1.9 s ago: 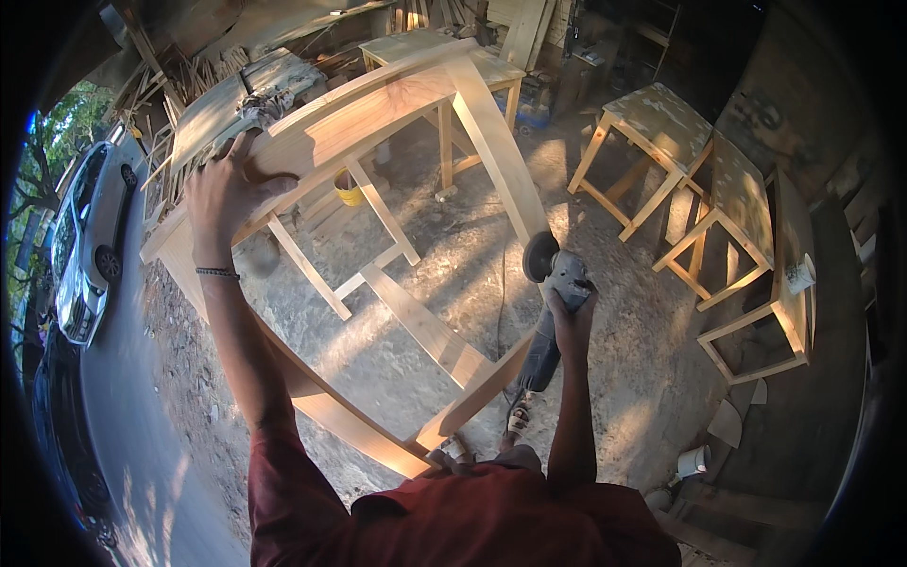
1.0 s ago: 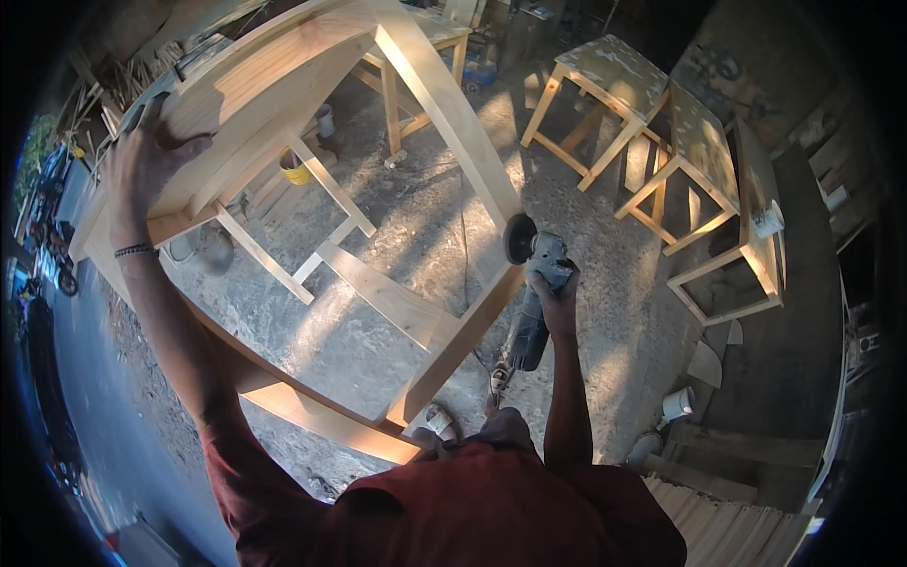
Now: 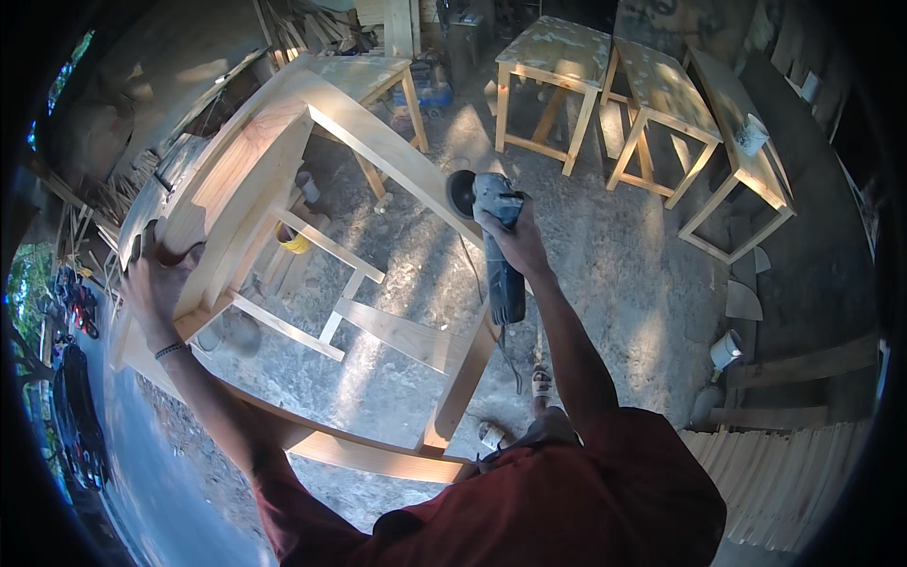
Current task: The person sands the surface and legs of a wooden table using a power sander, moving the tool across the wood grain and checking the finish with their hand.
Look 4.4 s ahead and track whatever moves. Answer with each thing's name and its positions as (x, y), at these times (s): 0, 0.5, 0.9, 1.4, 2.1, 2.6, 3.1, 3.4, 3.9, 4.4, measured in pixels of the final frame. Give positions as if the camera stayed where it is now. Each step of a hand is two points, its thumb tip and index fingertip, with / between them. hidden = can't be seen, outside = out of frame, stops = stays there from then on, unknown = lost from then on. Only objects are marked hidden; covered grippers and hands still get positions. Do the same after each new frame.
power disc sander: (497, 238) (496, 262) (543, 319) (558, 324) (510, 262) (460, 186) (434, 120) (438, 105) (472, 141) (570, 270)
unfinished pale wooden table: (312, 269) (317, 268) (323, 273) (324, 274) (305, 278) (296, 306) (308, 299) (314, 294) (324, 285) (336, 282)
left hand: (194, 248)/(150, 219) (186, 244)/(140, 215) (187, 228)/(141, 200) (184, 222)/(141, 200) (201, 234)/(156, 205) (232, 253)/(177, 224) (234, 259)/(179, 235) (243, 264)/(184, 244) (230, 261)/(173, 239) (203, 249)/(153, 230)
right hand: (482, 215)/(513, 194) (479, 244)/(513, 218) (535, 303)/(560, 285) (554, 303)/(570, 293) (497, 236)/(527, 220) (435, 164)/(468, 135) (405, 88)/(412, 83) (410, 71)/(411, 86) (448, 110)/(444, 128) (559, 250)/(552, 243)

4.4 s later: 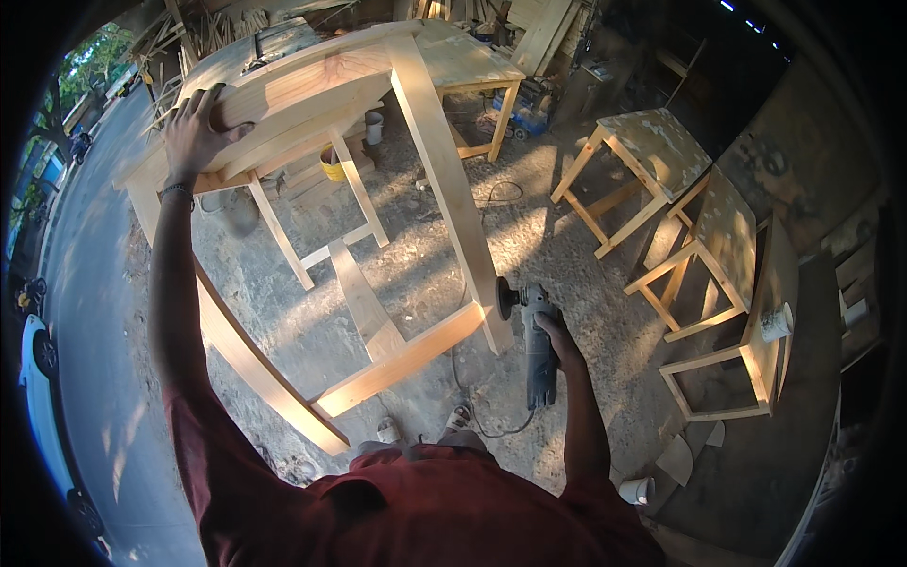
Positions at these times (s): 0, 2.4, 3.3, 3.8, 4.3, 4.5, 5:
power disc sander: (537, 337) (504, 264) (453, 123) (497, 274) (310, 226) (236, 201) (203, 191)
unfinished pale wooden table: (333, 220) (315, 239) (284, 216) (297, 219) (284, 214) (275, 203) (265, 193)
left hand: (246, 126)/(217, 86) (239, 114)/(216, 70) (273, 147)/(233, 101) (263, 124)/(231, 86) (185, 100)/(190, 109) (177, 79)/(194, 84) (181, 77)/(193, 76)
right hand: (538, 315)/(538, 306) (526, 286)/(494, 234) (477, 149)/(445, 88) (486, 286)/(502, 230) (300, 266)/(329, 194) (229, 238)/(256, 170) (198, 226)/(219, 163)

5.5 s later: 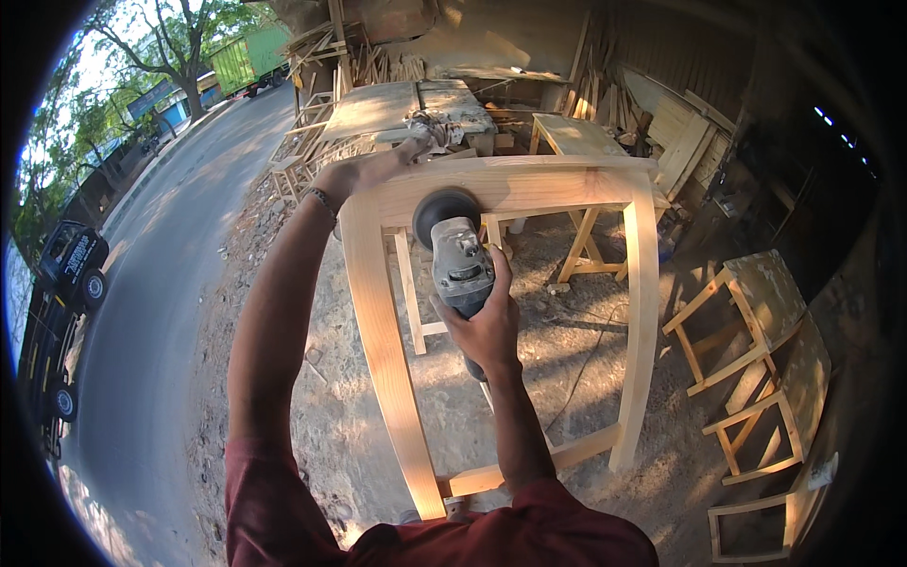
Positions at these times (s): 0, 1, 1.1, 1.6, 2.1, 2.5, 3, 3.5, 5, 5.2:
power disc sander: (461, 269) (606, 257) (578, 263) (447, 267) (476, 298) (526, 438) (504, 478) (476, 488) (471, 454) (474, 458)
unfinished pale wooden table: (510, 298) (503, 300) (501, 297) (493, 304) (493, 308) (477, 338) (482, 352) (493, 356) (509, 400) (511, 403)
left hand: (409, 167)/(425, 142) (421, 212)/(423, 162) (420, 197)/(417, 156) (383, 166)/(377, 156) (423, 164)/(432, 142) (392, 260)/(333, 228) (390, 272)/(345, 246) (340, 330)/(344, 309) (351, 417)/(357, 391) (357, 418)/(362, 391)
right hand: (435, 299)/(493, 244) (590, 257)/(632, 233) (562, 268)/(608, 237) (426, 295)/(480, 232) (443, 319)/(494, 256) (525, 438)/(553, 398) (518, 447)/(496, 449) (479, 460)/(468, 456) (478, 422)/(459, 409) (480, 425)/(461, 412)

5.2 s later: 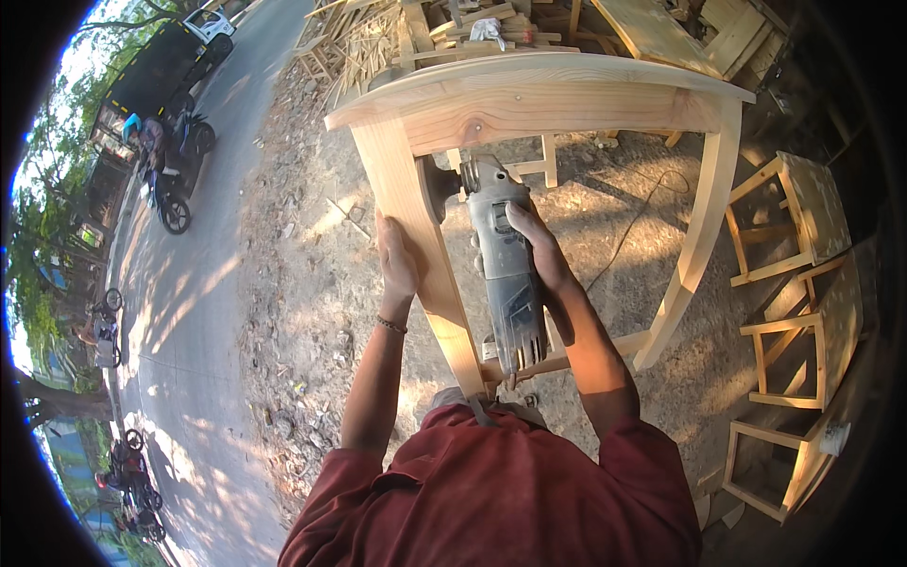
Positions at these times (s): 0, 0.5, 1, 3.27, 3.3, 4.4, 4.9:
power disc sander: (503, 255) (504, 278) (513, 339) (521, 357) (521, 359) (520, 394) (515, 384)
unfinished pale wooden table: (550, 210) (548, 204) (543, 198) (534, 197) (535, 197) (542, 200) (543, 207)
left hand: (379, 223)/(388, 198) (378, 208)/(389, 187) (377, 180)/(380, 157) (427, 123)/(367, 80) (428, 121)/(367, 78) (395, 93)/(339, 55) (411, 89)/(357, 54)
right hand: (509, 207)/(490, 201) (511, 244)/(494, 231) (519, 313)/(507, 303) (532, 322)/(506, 335) (532, 324)/(507, 337) (529, 370)/(512, 370) (521, 350)/(506, 352)

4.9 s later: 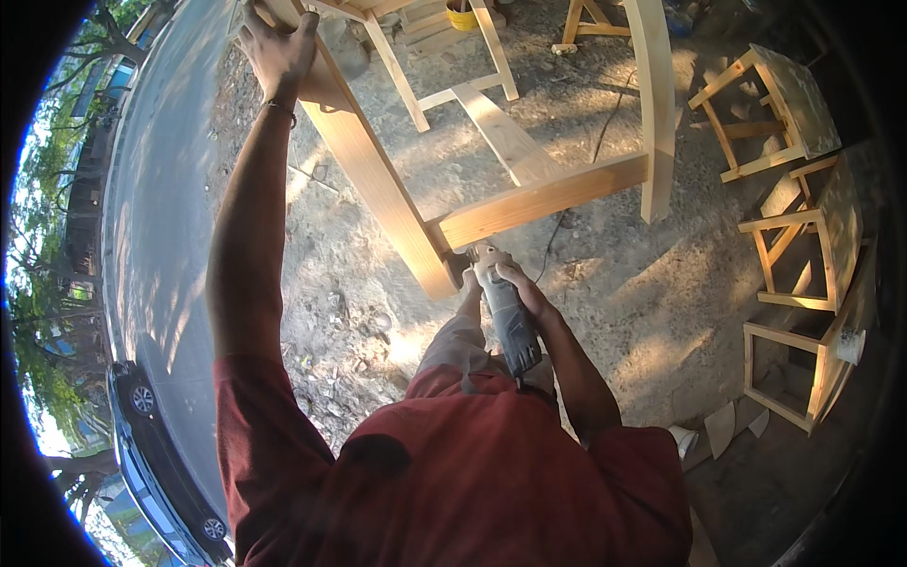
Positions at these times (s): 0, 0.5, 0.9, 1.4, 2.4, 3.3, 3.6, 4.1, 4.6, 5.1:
power disc sander: (503, 303) (505, 305) (507, 324) (496, 310) (364, 57) (435, 240) (461, 278) (474, 318) (491, 309) (447, 251)
unfinished pale wooden table: (489, 99) (488, 101) (482, 103) (453, 57) (377, 54) (412, 41) (424, 42) (441, 47) (420, 40) (419, 16)
left hand: (314, 14)/(253, 0) (314, 11)/(248, 3) (310, 1)/(247, 5) outside/(257, 9) (287, 42)/(306, 17) (284, 9)/outside outside outside (323, 30)/(354, 25) (294, 18)/(340, 2)
right hand: (501, 264)/(487, 270) (504, 273)/(490, 281) (510, 292)/(495, 294) (502, 281)/(497, 270) (349, 0)/(355, 14) (433, 210)/(449, 186) (467, 256)/(486, 229) (481, 299)/(502, 273) (479, 314)/(519, 268) (470, 274)/(434, 234)

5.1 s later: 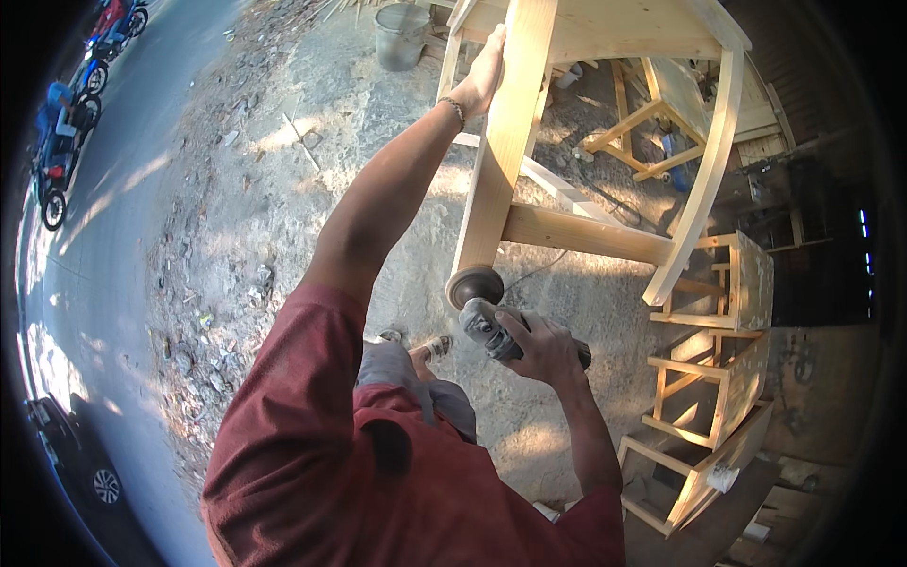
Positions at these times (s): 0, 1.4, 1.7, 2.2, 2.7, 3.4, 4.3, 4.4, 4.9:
power disc sander: (496, 330) (508, 267) (506, 270) (512, 256) (570, 147) (551, 144) (549, 112) (534, 148) (639, 39)
unfinished pale wooden table: (595, 128) (589, 109) (590, 103) (593, 96) (590, 109) (598, 97) (598, 99) (600, 107) (599, 124)
left hand: (501, 25)/(538, 47) (504, 18)/(541, 34) (504, 25)/(550, 46) (500, 48)/(546, 65) (487, 93)/(540, 107) (486, 128)/(520, 131) (474, 215)/(481, 200) (474, 230)/(481, 215) (468, 225)/(480, 223)
right hand: (501, 355)/(499, 314) (515, 306)/(520, 249) (521, 299)/(519, 239) (521, 289)/(529, 223) (564, 190)/(593, 114) (553, 186)/(571, 102) (562, 162)/(570, 70) (558, 198)/(558, 106) (621, 67)/(656, 4)

